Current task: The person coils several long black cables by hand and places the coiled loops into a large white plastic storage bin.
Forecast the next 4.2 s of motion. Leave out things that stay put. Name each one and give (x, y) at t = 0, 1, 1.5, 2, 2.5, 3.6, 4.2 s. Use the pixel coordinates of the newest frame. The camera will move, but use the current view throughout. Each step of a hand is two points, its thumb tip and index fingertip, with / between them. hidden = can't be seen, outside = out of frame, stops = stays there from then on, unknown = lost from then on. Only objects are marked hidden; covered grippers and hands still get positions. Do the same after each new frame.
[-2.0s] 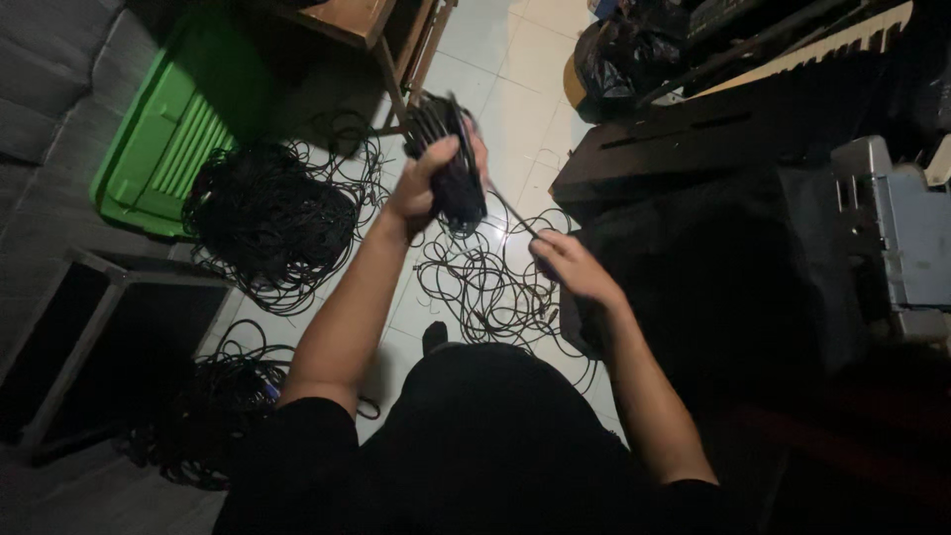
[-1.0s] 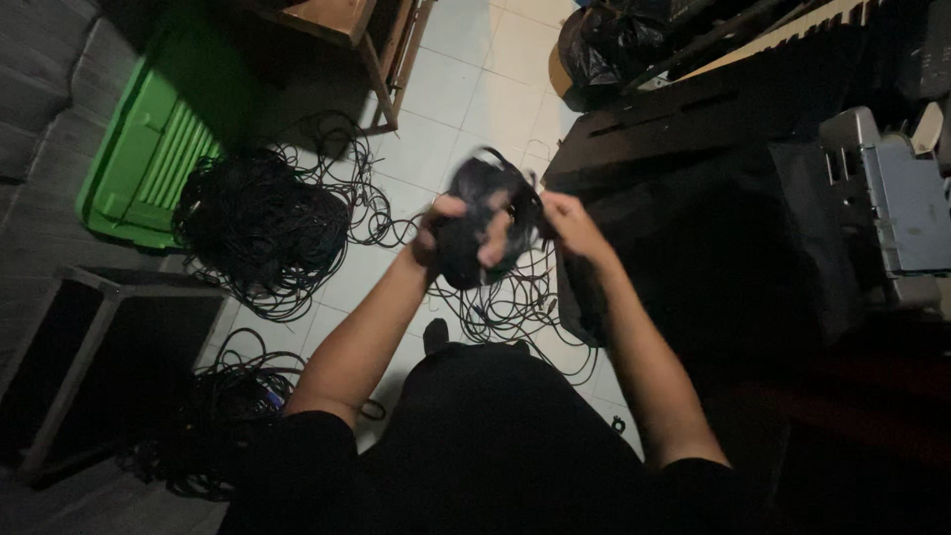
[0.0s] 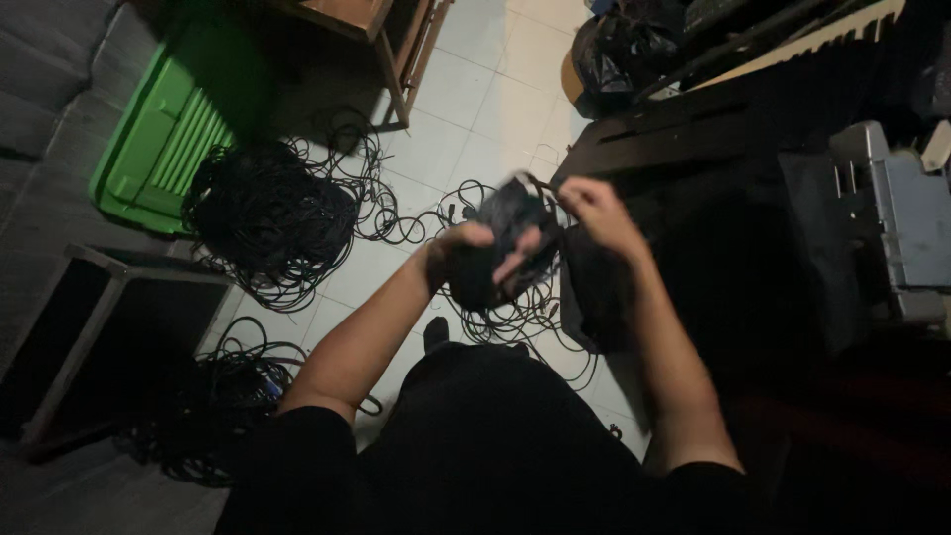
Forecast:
black cable with silver plugs: (505, 242) (516, 271) (429, 176) (500, 261) (495, 259) (559, 312) (466, 249)
left hand: (488, 236)/(521, 245) (516, 259)/(545, 282) (428, 167)/(446, 156) (531, 267)/(525, 268) (434, 299)/(482, 293) (545, 253)/(582, 309) (453, 193)/(480, 240)
right hand: (560, 193)/(560, 202) (558, 212)/(563, 215) (522, 262)/(522, 269) (570, 258)/(576, 241) (565, 208)/(565, 216) (568, 284)/(558, 282) (473, 235)/(457, 206)

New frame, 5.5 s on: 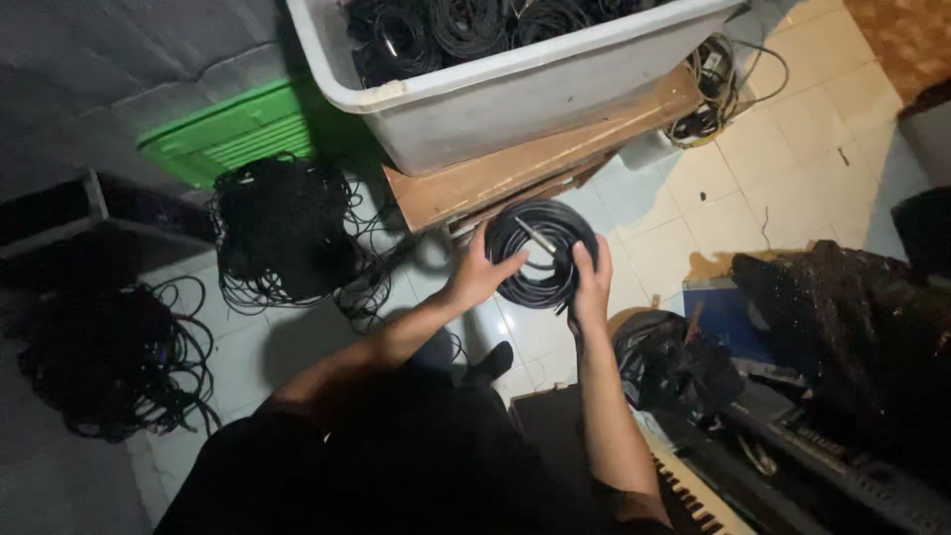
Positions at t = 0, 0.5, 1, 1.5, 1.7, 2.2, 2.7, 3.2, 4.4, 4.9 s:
black cable with silver plugs: (541, 253) outside outside outside outside hidden hidden hidden hidden hidden
left hand: (523, 256)/(506, 222) outside outside outside outside (515, 245)/(488, 233) (504, 468)/(479, 470) (337, 419)/(323, 415) outside outside
right hand: (578, 249)/(578, 235) outside outside outside outside (543, 157)/(523, 152) (461, 374)/(453, 382) (325, 336)/(316, 344) outside outside

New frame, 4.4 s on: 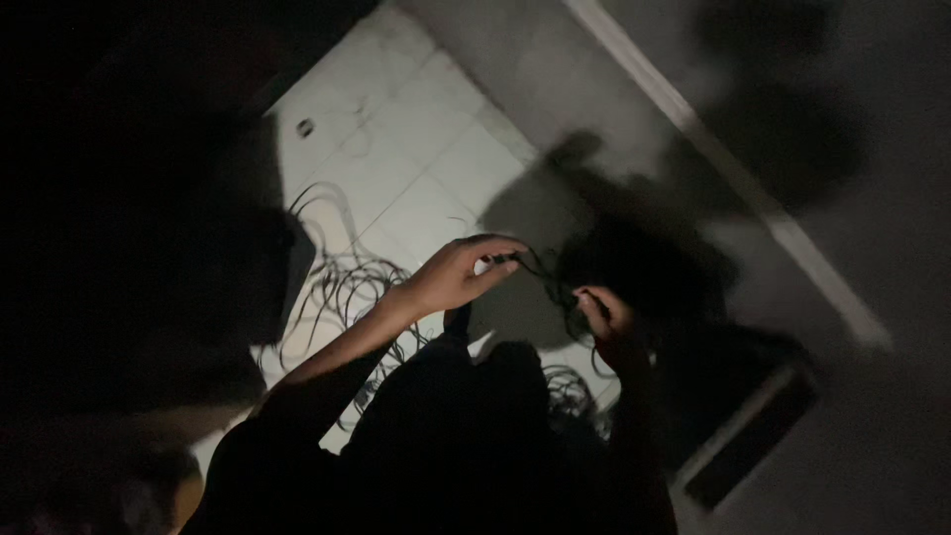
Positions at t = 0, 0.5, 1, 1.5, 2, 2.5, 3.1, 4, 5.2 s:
long black cable: (345, 305) (345, 305) (345, 305) (345, 305) (345, 305) (329, 321) (291, 361) (205, 387) (223, 442)
left hand: (512, 271)/(523, 250) (412, 252)/(401, 236) (335, 385)/(320, 381) (332, 396)/(327, 397) (384, 321)/(385, 320) (409, 296)/(408, 299) (307, 372)/(314, 380) (190, 389)/(186, 407) outside
right hand: (583, 299)/(576, 298) (456, 169)/(449, 174) (301, 282)/(302, 284) (212, 307)/(220, 310) (344, 281)/(342, 280) unknown

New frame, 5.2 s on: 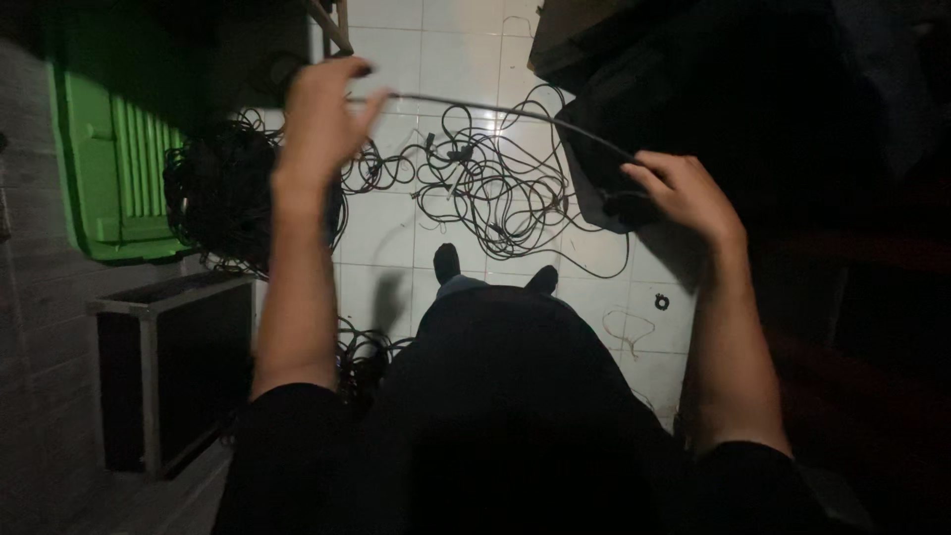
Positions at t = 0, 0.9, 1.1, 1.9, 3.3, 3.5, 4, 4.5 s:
long black cable: (513, 126) (532, 175) (537, 170) (505, 131) (453, 116) (474, 151) (505, 92) (525, 141)
left hand: (391, 92)/(375, 71) (552, 145)/(544, 114) (524, 155)/(500, 161) (409, 102)/(400, 116) (385, 95)/(374, 93) (473, 151)/(475, 135) (456, 94)/(441, 66) (422, 118)/(398, 140)
right hand: (627, 172)/(631, 186) (564, 163)/(567, 155) (567, 173)/(573, 171) (608, 160)/(615, 161) (542, 153)/(549, 159) (497, 153)/(503, 146) (555, 147)/(561, 154) (632, 160)/(637, 163)

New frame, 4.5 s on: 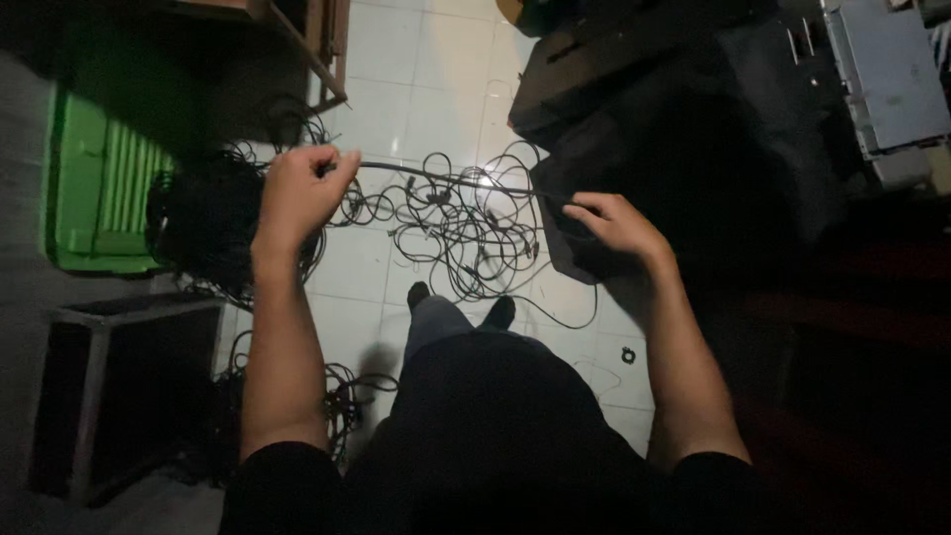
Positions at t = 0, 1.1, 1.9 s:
left hand: (367, 157)/(345, 175) (415, 176)/(400, 193) (391, 163)/(390, 166)
right hand: (565, 210)/(573, 214) (532, 207)/(547, 217) (515, 222)/(521, 225)

